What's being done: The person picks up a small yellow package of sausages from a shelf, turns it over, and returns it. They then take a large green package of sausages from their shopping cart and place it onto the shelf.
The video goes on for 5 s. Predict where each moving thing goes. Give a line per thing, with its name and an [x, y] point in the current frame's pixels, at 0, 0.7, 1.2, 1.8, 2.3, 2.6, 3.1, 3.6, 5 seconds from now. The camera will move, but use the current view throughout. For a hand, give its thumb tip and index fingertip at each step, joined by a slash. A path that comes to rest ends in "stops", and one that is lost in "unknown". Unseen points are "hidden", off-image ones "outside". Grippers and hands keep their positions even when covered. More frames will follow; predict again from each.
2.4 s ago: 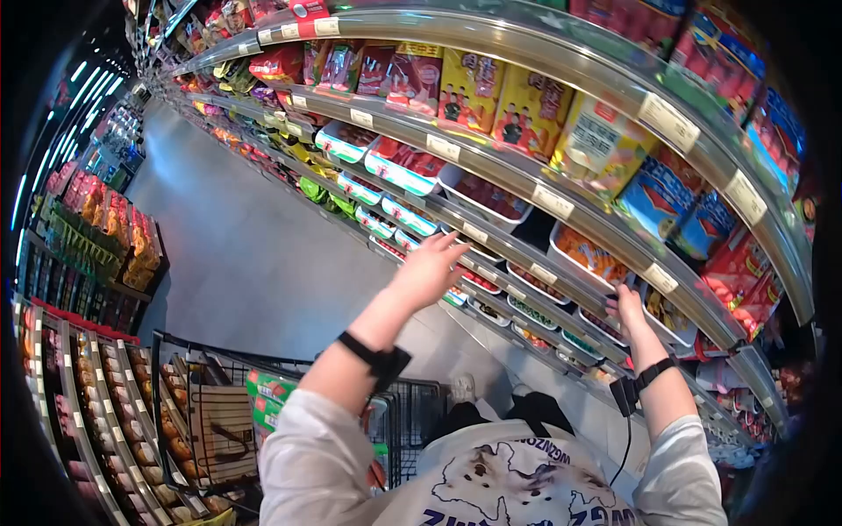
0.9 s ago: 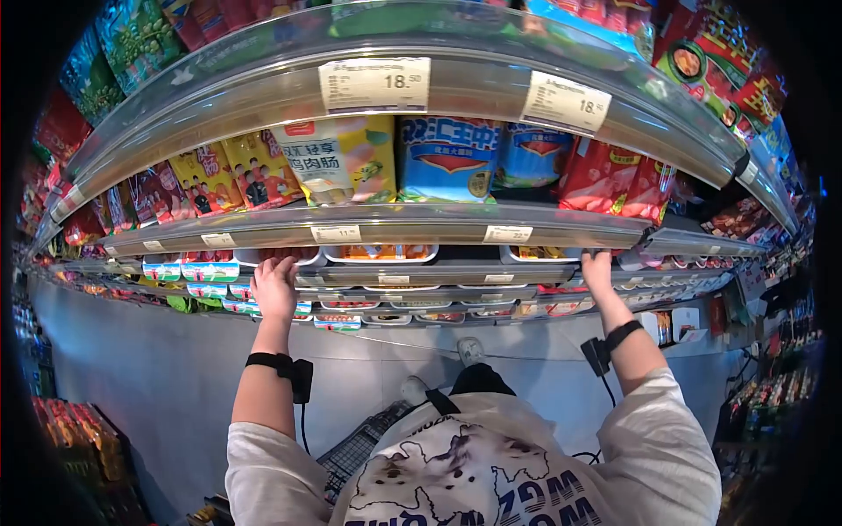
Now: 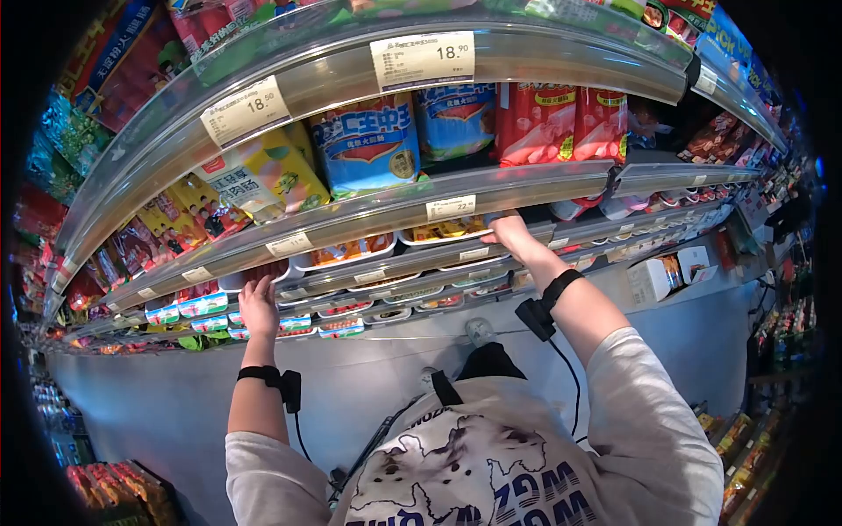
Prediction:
left hand: [272, 287]/[269, 278] [316, 337]/[307, 313] [342, 317]/[330, 286] [336, 301]/[332, 280] [331, 298]/[332, 285] [333, 299]/[335, 286] [339, 305]/[341, 283] [343, 310]/[344, 288] [357, 302]/[349, 277]
right hand: [488, 223]/[485, 204] [446, 291]/[439, 278] [403, 291]/[393, 271] [400, 295]/[389, 271] [400, 292]/[387, 272] [402, 290]/[388, 273] [402, 291]/[389, 277] [392, 287]/[388, 271] [508, 266]/[500, 243]

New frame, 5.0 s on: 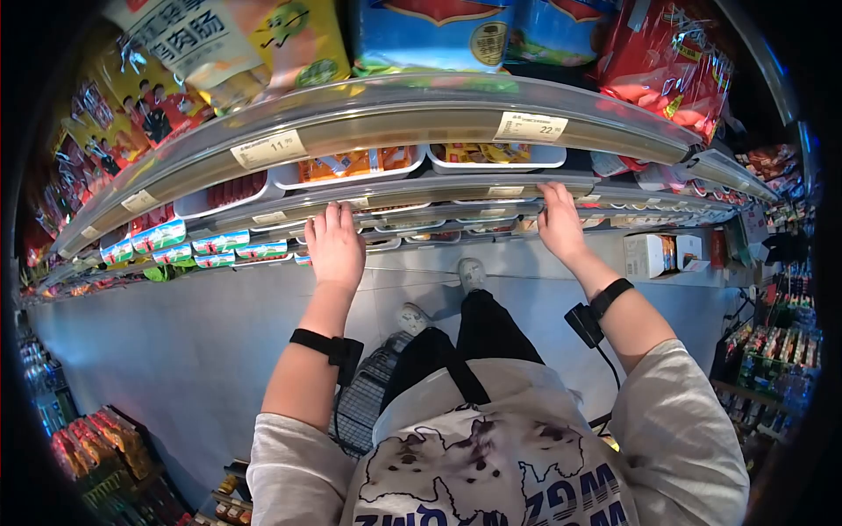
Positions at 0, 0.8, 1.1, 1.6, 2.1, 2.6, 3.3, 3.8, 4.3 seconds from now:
left hand: [352, 235]/[346, 201] [464, 224]/[472, 189] [465, 220]/[469, 196] [469, 222]/[479, 185] [471, 224]/[490, 191] [478, 223]/[485, 198] [472, 230]/[484, 195] [430, 283]/[427, 256] [442, 303]/[448, 284]
right hand: [548, 215]/[543, 186] [550, 215]/[542, 191] [550, 215]/[543, 189] [550, 212]/[543, 194] [549, 211]/[542, 198] [529, 208]/[518, 192] [517, 213]/[507, 195] [507, 147]/[511, 137] [528, 329]/[526, 323]

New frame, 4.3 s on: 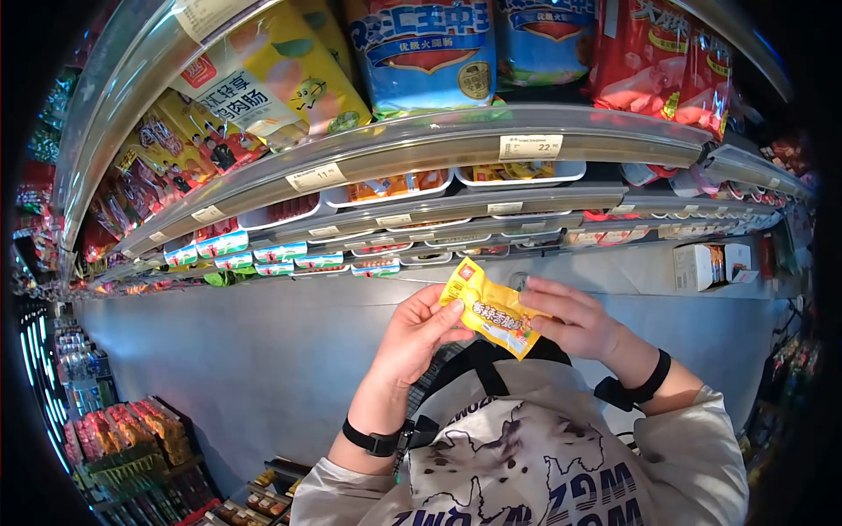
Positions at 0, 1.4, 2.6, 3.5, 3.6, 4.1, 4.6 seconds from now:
small yellow sausage packet: [491, 309] [455, 331] [451, 327] [455, 325] [447, 324] [420, 328] [439, 351]
left hand: [456, 302]/[465, 287] [403, 348]/[412, 335] [400, 352]/[404, 340] [405, 346]/[413, 337] [399, 340]/[407, 332] [384, 354]/[383, 350] [403, 387]/[403, 382]
right hand: [535, 329]/[531, 322] [508, 355]/[494, 351] [506, 345]/[484, 346] [511, 335]/[496, 335] [518, 306]/[510, 308] [536, 146]/[539, 130] [530, 151]/[534, 131]

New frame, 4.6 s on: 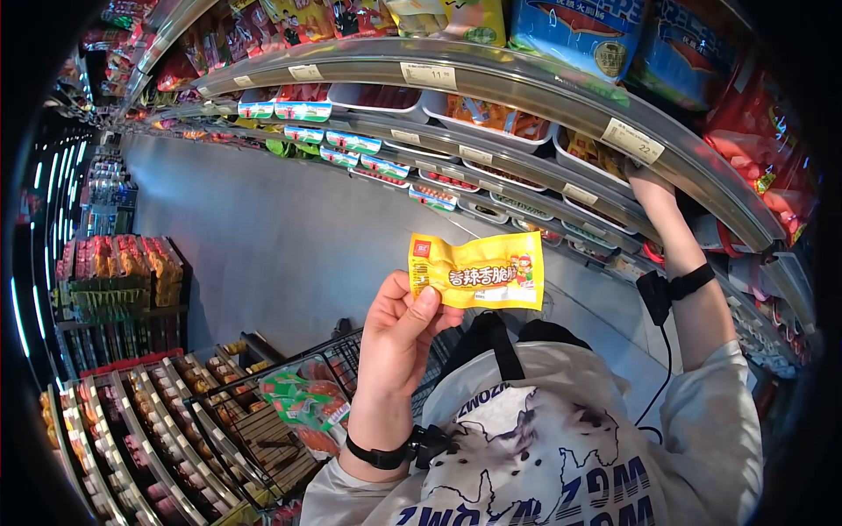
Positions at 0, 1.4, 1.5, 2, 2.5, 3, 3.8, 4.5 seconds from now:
small yellow sausage packet: [476, 272] [535, 301] [538, 304] [588, 324] [564, 318] [561, 326] [544, 302] [569, 323]
small yellow sausage packet: hidden [624, 281] [631, 282] [617, 262] [635, 261] [637, 271] [572, 276] [574, 295]
left hand: [426, 290]/[427, 287] [509, 275]/[524, 255] [510, 274]/[532, 258] [601, 288]/[595, 255] [572, 275]/[566, 250] [576, 288]/[571, 276] [509, 228]/[537, 228] [551, 284]/[550, 263]
right hand: [627, 156]/[638, 141] [650, 306]/[620, 271] [649, 312]/[621, 275] [638, 296]/[639, 279] [669, 268]/[647, 257] [677, 257]/[644, 244] [608, 284]/[597, 276] [588, 320]/[571, 290]

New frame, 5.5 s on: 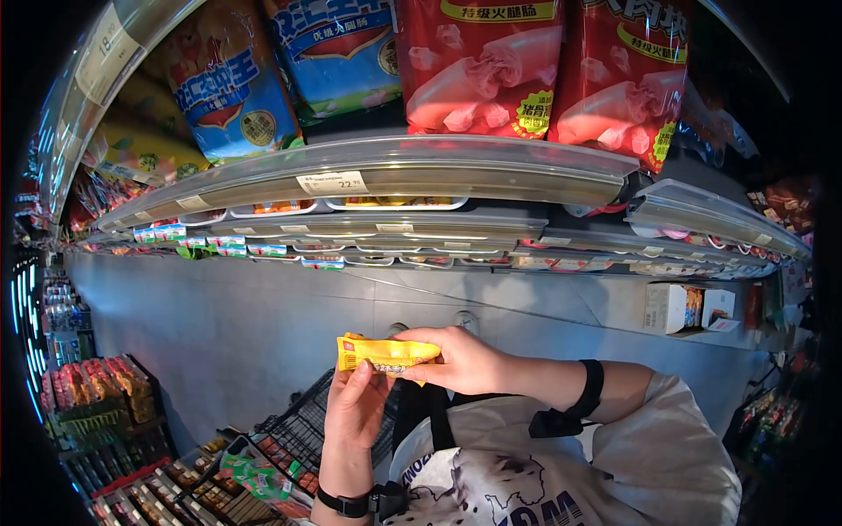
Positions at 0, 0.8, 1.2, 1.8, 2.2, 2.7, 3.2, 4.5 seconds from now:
small yellow sausage packet: [384, 368] [377, 363] [382, 339] [404, 215] hidden hidden hidden hidden
small yellow sausage packet: [388, 351] [381, 346] [383, 316] [404, 202] hidden hidden hidden hidden
left hand: [363, 364]/[363, 340] [355, 358]/[356, 336] [339, 354]/[344, 335] [295, 380]/[304, 367] [235, 414]/[240, 403] [255, 443]/[234, 428] [252, 440]/[239, 426] [331, 383]/[311, 355]
right hand: [405, 373]/[393, 339] [398, 367]/[384, 335] [399, 336]/[385, 308] [418, 200]/[412, 184] [388, 204]/[399, 173] [452, 159]/[481, 145] [492, 183]/[498, 150] [754, 122]/[746, 151]

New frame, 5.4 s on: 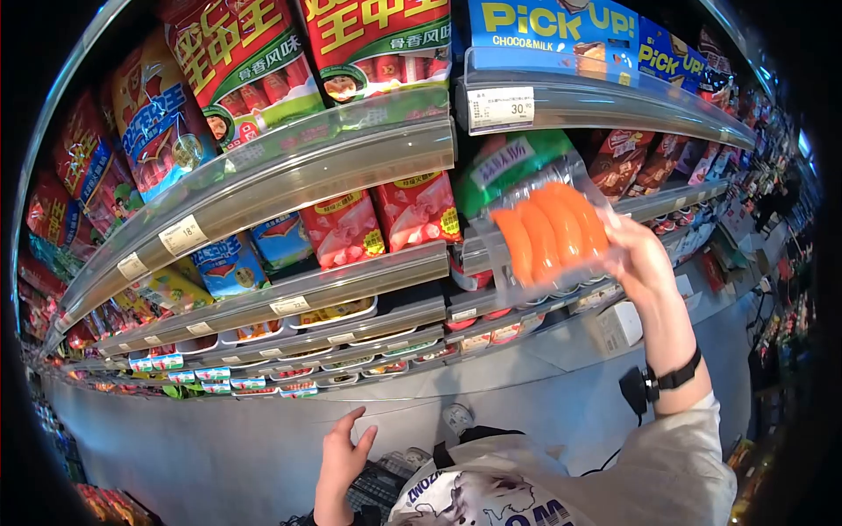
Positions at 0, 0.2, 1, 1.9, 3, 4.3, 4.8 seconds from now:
green and clear sausage package: [537, 217] [545, 281] [417, 293] [415, 293] hidden hidden hidden
green and clear sausage package: hidden [492, 180] [492, 180] [492, 179] [417, 302] hidden hidden
left hand: [372, 430]/[360, 413] [413, 419]/[407, 397] [365, 449]/[369, 445] [364, 443]/[367, 438] [368, 453]/[368, 446] [355, 510]/[351, 505] outside
right hand: [607, 222]/[592, 210] [627, 315]/[612, 295] [433, 275]/[434, 267] [500, 176]/[528, 177] [428, 288]/[439, 270] [417, 287]/[409, 272] [418, 312]/[410, 294]

